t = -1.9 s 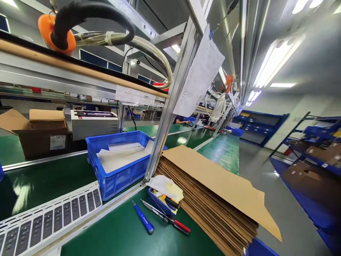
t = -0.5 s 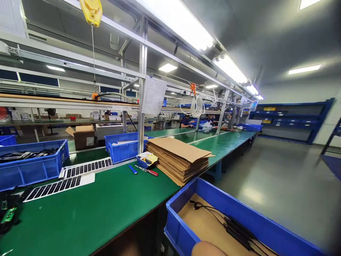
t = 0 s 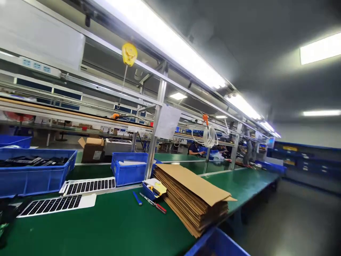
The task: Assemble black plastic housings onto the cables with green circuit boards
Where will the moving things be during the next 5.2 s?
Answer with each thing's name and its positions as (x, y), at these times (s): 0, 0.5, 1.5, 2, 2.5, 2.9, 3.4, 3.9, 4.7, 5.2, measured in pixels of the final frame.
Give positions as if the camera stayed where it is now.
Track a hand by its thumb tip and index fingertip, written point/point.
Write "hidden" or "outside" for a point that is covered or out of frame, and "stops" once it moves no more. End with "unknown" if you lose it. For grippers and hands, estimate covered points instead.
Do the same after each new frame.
white sheet of black stickers: (56, 204) (56, 204) (76, 211) (80, 211) stops
cable with black inline controller: hidden hidden hidden hidden hidden (81, 198) (95, 202) (103, 202) stops
black button sticker: hidden hidden hidden hidden hidden hidden (108, 194) (104, 201) stops

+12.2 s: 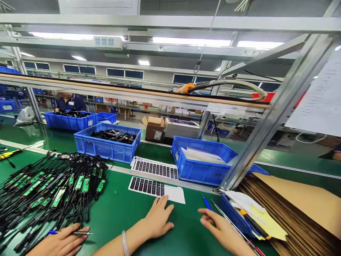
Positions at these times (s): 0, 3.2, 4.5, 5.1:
cable with green circuit board: hidden hidden (132, 176) (147, 214)
black plastic housing cover: hidden hidden (164, 203) (149, 213)

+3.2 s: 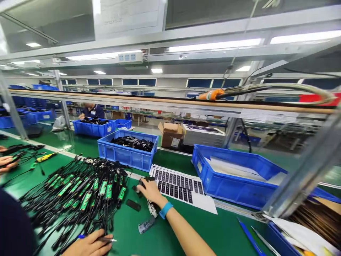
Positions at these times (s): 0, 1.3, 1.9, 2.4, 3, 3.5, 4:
cable with green circuit board: hidden (157, 189) (173, 236) (178, 248) (194, 255) outside outside
black plastic housing cover: hidden (193, 225) (175, 236) (179, 246) (194, 255) outside outside
cable with green circuit board: hidden (114, 189) (114, 189) (114, 189) (107, 188) (111, 188) (143, 204)
black plastic housing cover: hidden hidden hidden hidden hidden (150, 188) (160, 198)

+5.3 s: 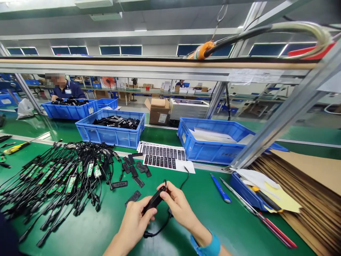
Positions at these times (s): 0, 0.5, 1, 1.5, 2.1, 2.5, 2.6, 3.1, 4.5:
cable with green circuit board: (153, 202) (172, 200) (180, 211) stops
black plastic housing cover: (154, 200) (172, 201) (180, 211) stops
cable with green circuit board: (97, 171) (97, 171) (97, 171) (91, 172) (130, 171) (153, 191) (154, 193) (155, 196) (172, 214)
black plastic housing cover: hidden hidden hidden (143, 166) (162, 179) (159, 193) (158, 195) (156, 194) (172, 214)
left hand: (156, 208)/(159, 203) (170, 209)/(167, 198) (147, 198)/(149, 187) (104, 166)/(98, 167) (134, 178)/(130, 172) (164, 209)/(159, 190) (166, 212)/(161, 192) (160, 204)/(159, 190) (164, 219)/(166, 200)
right hand: (161, 191)/(158, 192) (181, 171)/(183, 172) (157, 173)/(156, 172) (148, 166)/(145, 166) (168, 178)/(167, 175) (161, 183)/(163, 183) (160, 185)/(161, 184) (158, 185)/(153, 181) (177, 169)/(176, 163)

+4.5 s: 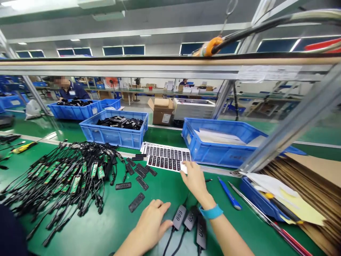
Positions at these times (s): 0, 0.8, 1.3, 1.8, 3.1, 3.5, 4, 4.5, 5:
cable with green circuit board: (101, 171) (106, 166) (151, 189) (156, 196) (169, 216) stops
black plastic housing cover: hidden (159, 178) (159, 190) (157, 194) (169, 216) stops
cable with green circuit board: hidden hidden hidden hidden hidden (101, 162) (104, 159) (143, 189) (148, 196)
black plastic housing cover: hidden hidden hidden hidden (141, 182) (144, 187) (146, 183) (150, 191) (150, 193)
left hand: (170, 224)/(171, 204) (113, 170)/(109, 165) (162, 206)/(161, 189) (162, 204)/(163, 192) (128, 195)/(129, 190) (108, 164)/(106, 162) (107, 157)/(107, 158) (156, 207)/(153, 189) (155, 204)/(156, 190)
right hand: (183, 171)/(181, 165) (159, 179)/(157, 167) (161, 183)/(160, 178) (161, 183)/(157, 178) (145, 184)/(146, 181) (145, 183)/(144, 182) (149, 183)/(144, 178) (153, 184)/(154, 178) (153, 185)/(151, 179)

